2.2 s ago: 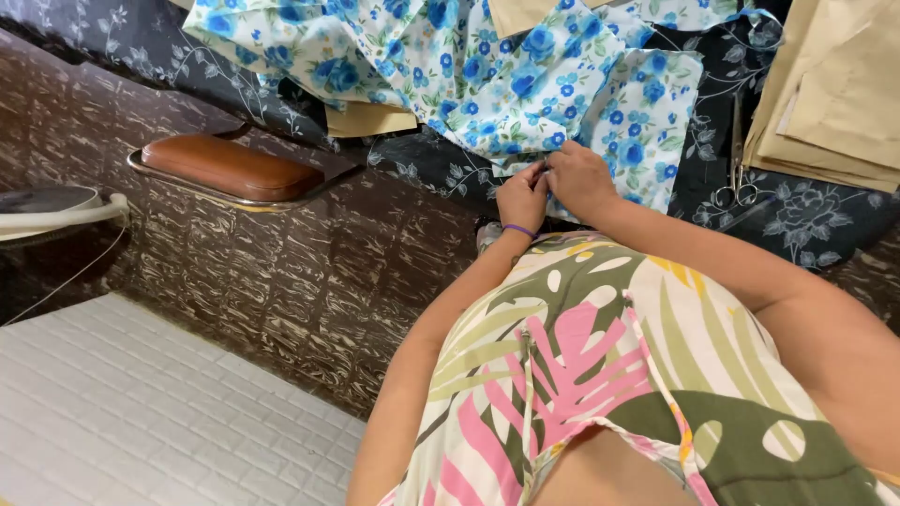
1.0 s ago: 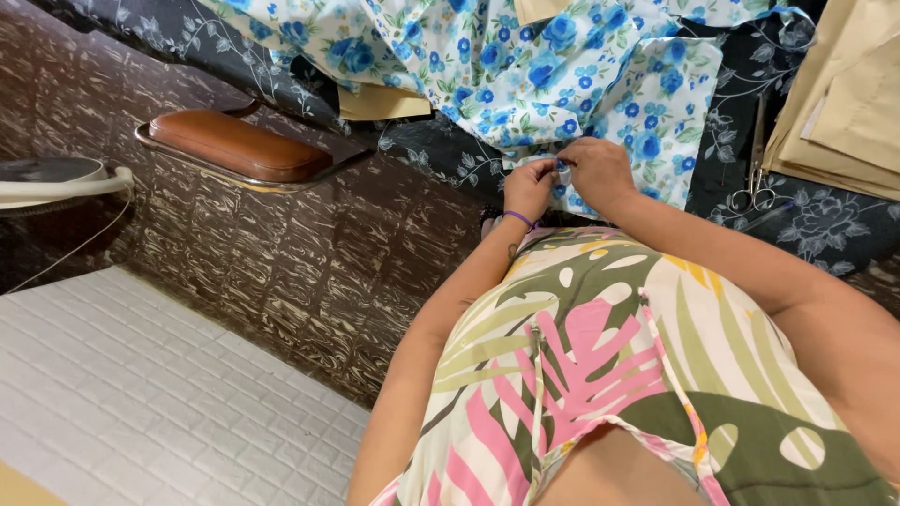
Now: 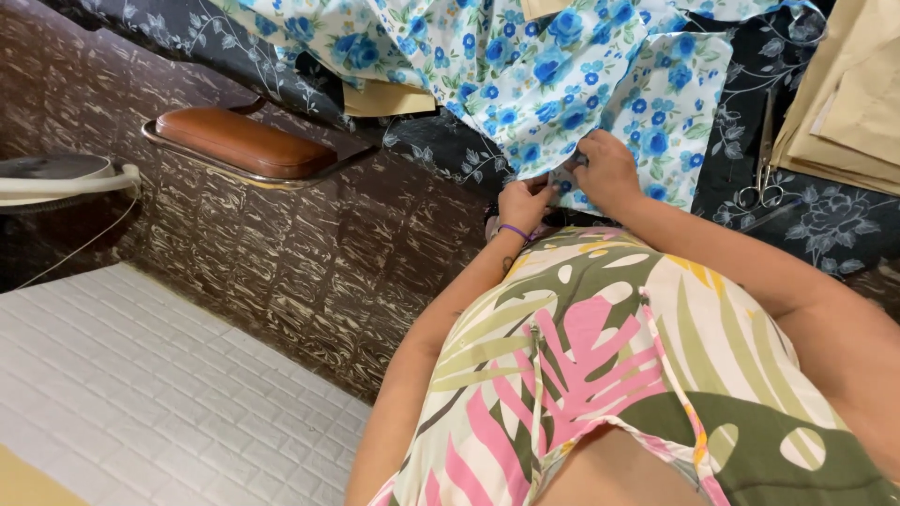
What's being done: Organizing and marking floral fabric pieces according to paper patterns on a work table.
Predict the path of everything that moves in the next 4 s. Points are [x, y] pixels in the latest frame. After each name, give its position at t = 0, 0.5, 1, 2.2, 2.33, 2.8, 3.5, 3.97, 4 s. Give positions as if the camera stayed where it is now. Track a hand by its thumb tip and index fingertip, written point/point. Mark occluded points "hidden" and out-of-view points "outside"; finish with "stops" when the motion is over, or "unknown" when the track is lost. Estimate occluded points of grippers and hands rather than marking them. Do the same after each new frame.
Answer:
cut blue floral fabric piece: [605, 105] [606, 111] [617, 102] [605, 108] [602, 104] [612, 106] [637, 97] [646, 98] [645, 97]
left hand: [558, 187]/[552, 184] [535, 173]/[530, 170] [554, 87]/[544, 99] [535, 169]/[544, 153] [545, 171]/[531, 153] [502, 107]/[493, 107] [544, 128]/[530, 140] [556, 87]/[563, 30] [554, 86]/[561, 26]
right hand: [577, 166]/[580, 156] [654, 188]/[652, 178] [730, 176]/[743, 168] [670, 176]/[676, 172] [665, 173]/[672, 169] [678, 168]/[682, 166] [721, 138]/[726, 141] stops

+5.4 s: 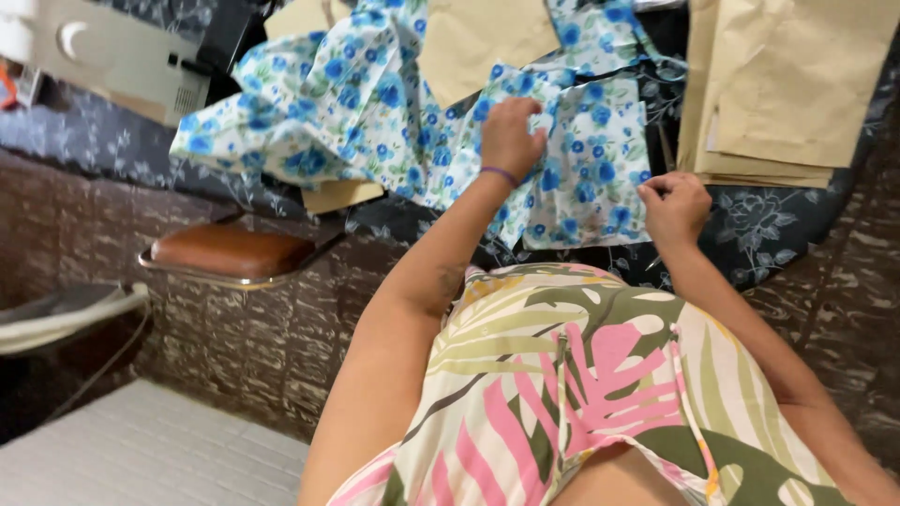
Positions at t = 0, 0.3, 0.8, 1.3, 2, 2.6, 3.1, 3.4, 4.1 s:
cut blue floral fabric piece: [562, 162] [575, 163] [572, 157] [566, 158] [563, 158] [561, 150] [551, 146] [555, 128] [557, 125]
left hand: [542, 129]/[540, 110] [608, 107]/[623, 94] [636, 91]/[637, 99] [628, 97]/[632, 100] [621, 113]/[628, 109] [598, 111]/[604, 112] [608, 127]/[601, 127] [599, 142]/[595, 148] [605, 159]/[597, 163]
right hand: [641, 187]/[648, 182] [639, 200]/[640, 191] [643, 157]/[650, 148] [637, 135]/[633, 135] [640, 131]/[636, 130] [633, 133]/[636, 127] [623, 121]/[626, 115] [634, 115]/[629, 116] [627, 97]/[625, 96]

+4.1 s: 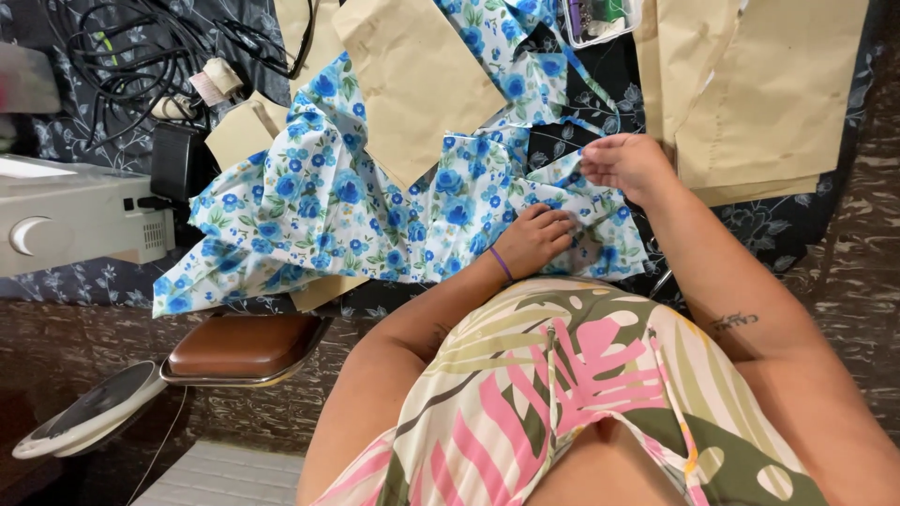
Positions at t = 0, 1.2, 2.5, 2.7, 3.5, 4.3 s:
cut blue floral fabric piece: [520, 200] [546, 205] [538, 217] [537, 219] [537, 215] [513, 208]
left hand: [576, 237]/[568, 238] [580, 139]/[593, 123] [595, 164]/[596, 161] [593, 162]/[594, 161] [587, 149]/[596, 166] [455, 166]/[453, 134]
right hand: [586, 153]/[583, 149] [618, 119]/[621, 114] [602, 178]/[603, 174] [602, 175]/[604, 168] [597, 173]/[600, 167] [587, 175]/[605, 155]

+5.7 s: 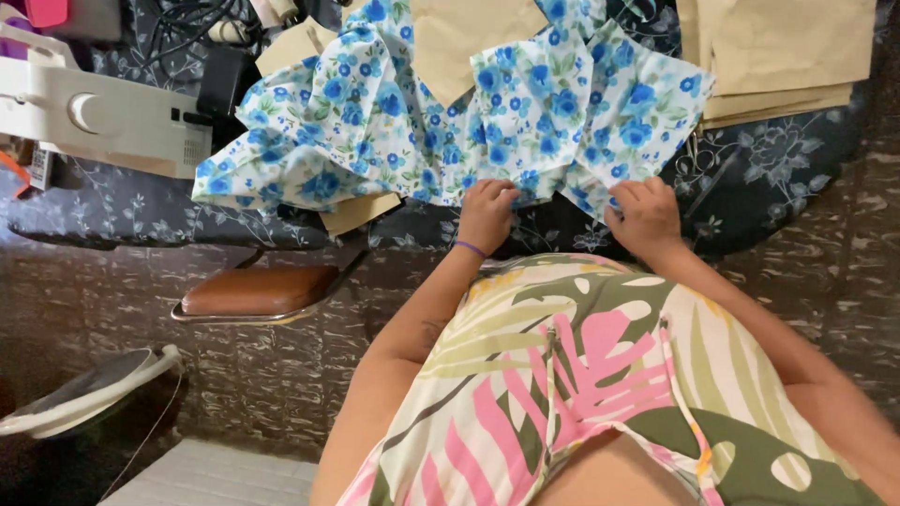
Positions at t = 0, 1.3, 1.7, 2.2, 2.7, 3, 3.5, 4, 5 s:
cut blue floral fabric piece: [584, 124] [594, 110] [593, 110] [587, 105] [570, 108] [556, 119] [532, 103] [558, 115] [545, 136]
left hand: [506, 201]/[519, 194] [558, 163]/[562, 161] [560, 163]/[560, 166] [549, 158]/[570, 142] [556, 103]/[577, 98] [554, 94]/[577, 91] [496, 181]/[535, 156] [488, 136]/[505, 147] [475, 131]/[493, 135]
right hand: [610, 206]/[610, 190] [599, 184]/[604, 167] [607, 184]/[604, 179] [615, 165]/[607, 146] [594, 112]/[588, 73] [583, 73]/[572, 70] [576, 56]/[570, 43] [615, 44]/[621, 30] [614, 37]/[620, 35]

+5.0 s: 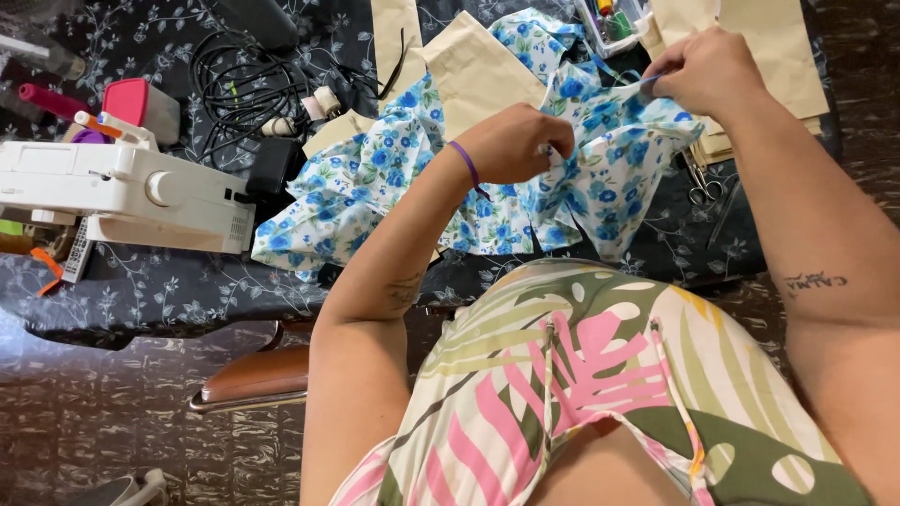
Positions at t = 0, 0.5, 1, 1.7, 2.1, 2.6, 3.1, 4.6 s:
cut blue floral fabric piece: [605, 162] [600, 151] [590, 134] [573, 147] [580, 152] [571, 162] [572, 168] [580, 175]
left hand: [552, 157]/[567, 159] [578, 174]/[567, 172] [554, 168]/[552, 176] [564, 183]/[567, 178] [546, 189]/[552, 189] [522, 187]/[529, 188] [534, 186]/[538, 189] [527, 205]/[523, 220]
right hand: [647, 84]/[650, 83] [645, 82]/[645, 74] [656, 91]/[650, 86] [573, 197]/[570, 190] [565, 181]/[563, 155] [611, 182]/[632, 168] [607, 166]/[606, 155] [621, 172]/[625, 153]

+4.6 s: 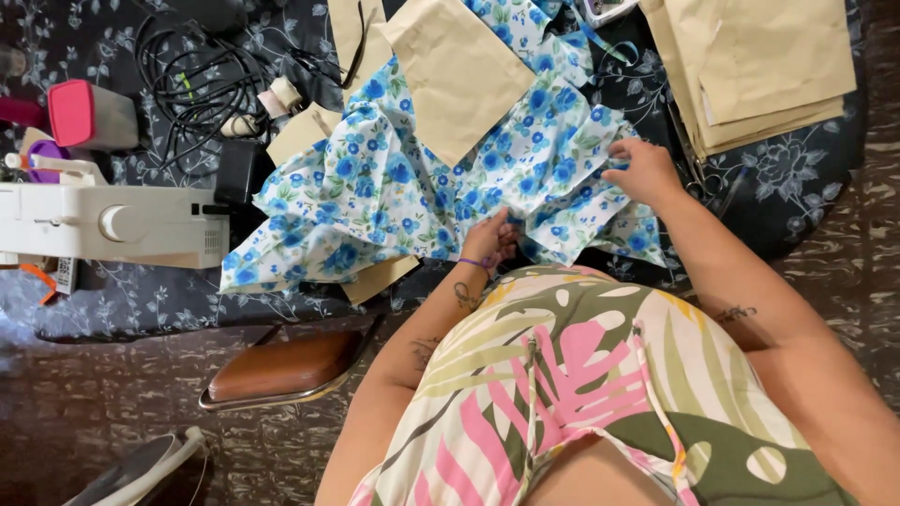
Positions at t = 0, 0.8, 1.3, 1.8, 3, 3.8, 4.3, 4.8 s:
cut blue floral fabric piece: [562, 176] [562, 173] [568, 167] [560, 165] [538, 162] [545, 166] [547, 157] [547, 154]
left hand: [507, 209]/[505, 220] [525, 226]/[515, 232] [525, 152]/[509, 121] [495, 127]/[490, 131] [462, 144]/[462, 147] [534, 156]/[532, 138] [566, 170]/[563, 171] [568, 174]/[566, 172]
right hand: [606, 176]/[612, 151] [605, 177]/[609, 168] [602, 214]/[603, 208] [611, 142]/[615, 137] [610, 171]/[606, 171] [592, 164]/[591, 151] [590, 160]/[590, 156] [587, 166]/[587, 161]

